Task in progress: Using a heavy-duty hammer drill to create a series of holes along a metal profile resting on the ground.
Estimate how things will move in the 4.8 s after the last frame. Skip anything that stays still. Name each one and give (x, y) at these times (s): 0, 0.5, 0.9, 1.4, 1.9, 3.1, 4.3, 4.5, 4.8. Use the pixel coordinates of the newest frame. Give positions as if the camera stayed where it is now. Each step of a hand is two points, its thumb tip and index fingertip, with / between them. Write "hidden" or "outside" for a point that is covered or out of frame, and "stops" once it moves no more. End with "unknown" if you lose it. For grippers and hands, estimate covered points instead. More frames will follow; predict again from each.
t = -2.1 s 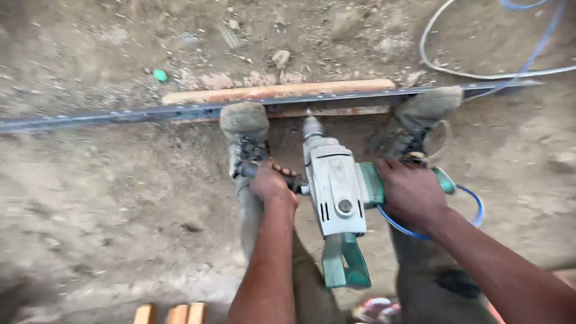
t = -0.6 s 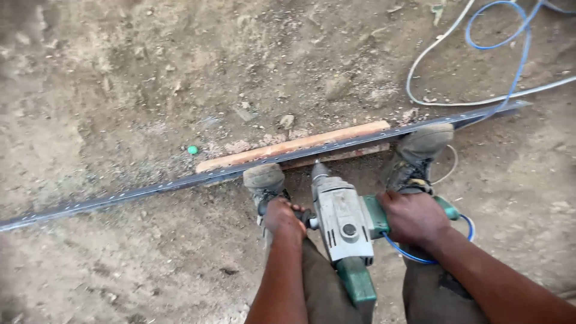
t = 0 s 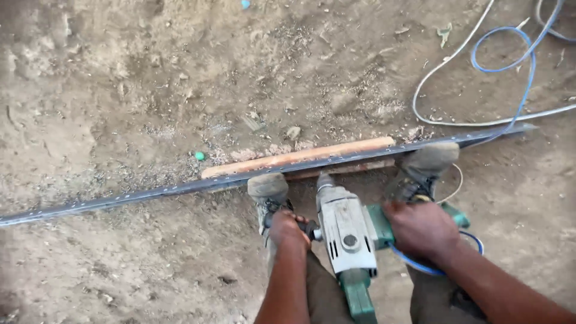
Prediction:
grey and green corded hammer drill: (345, 231) (346, 225) (359, 250) (381, 240) (375, 243) (384, 232) (386, 231) (381, 230) (377, 229)
left hand: (292, 213)/(295, 217) (286, 208)/(290, 215) (296, 214)/(298, 222) (319, 202)/(324, 211) (317, 200)/(320, 210) (321, 219)/(329, 226) (314, 207)/(320, 213) (313, 208)/(318, 213) (309, 205)/(318, 211)
right hand: (398, 230)/(390, 218) (392, 225)/(386, 211) (409, 256)/(396, 230) (428, 250)/(415, 231) (421, 255)/(408, 232) (438, 227)/(432, 219) (436, 230)/(428, 214) stops

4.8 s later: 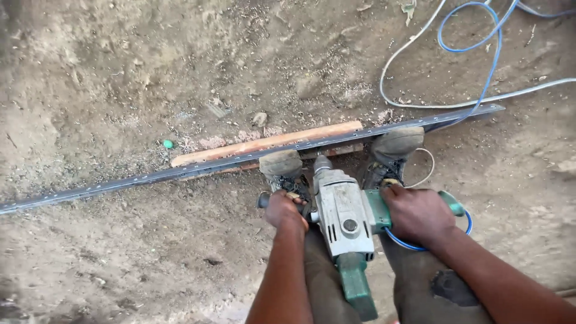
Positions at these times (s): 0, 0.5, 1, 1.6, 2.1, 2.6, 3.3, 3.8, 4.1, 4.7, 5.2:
grey and green corded hammer drill: (344, 215) (339, 208) (355, 199) (357, 219) (377, 220) (376, 218) (389, 214) (370, 222) (375, 226) (378, 221) (372, 216)
left hand: (282, 192)/(289, 198) (285, 194)/(292, 198) (298, 193)/(302, 199) (293, 197)/(297, 205) (319, 183)/(319, 185) (320, 183)/(319, 186) (324, 193)/(322, 194) (311, 184)/(310, 188) (315, 186)/(315, 191) (311, 191)/(318, 196) (311, 189)/(316, 188)
right hand: (395, 213)/(391, 200) (396, 203)/(393, 194) (404, 193)/(396, 181) (413, 224)/(400, 209) (429, 231)/(414, 208) (427, 226)/(414, 209) (434, 210)/(432, 199) (420, 226)/(413, 213) (425, 226)/(412, 207) (426, 217)/(421, 203) (424, 212)/(421, 198)

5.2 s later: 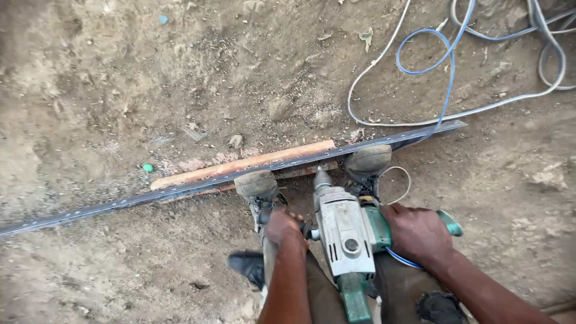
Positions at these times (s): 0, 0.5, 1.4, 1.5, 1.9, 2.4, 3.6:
grey and green corded hammer drill: (345, 234) (345, 230) (355, 230) (350, 230) (343, 212) (350, 211) (327, 290)
left hand: (286, 208)/(292, 207) (285, 207)/(290, 213) (288, 206)/(293, 211) (288, 207)/(293, 212) (281, 212)/(292, 211) (291, 198)/(296, 202) (272, 291)/(271, 300)
right hand: (393, 229)/(390, 215) (394, 227)/(395, 217) (393, 224)/(396, 216) (392, 224)/(395, 215) (397, 208)/(391, 199) (403, 214)/(395, 207) (360, 162)/(366, 147)

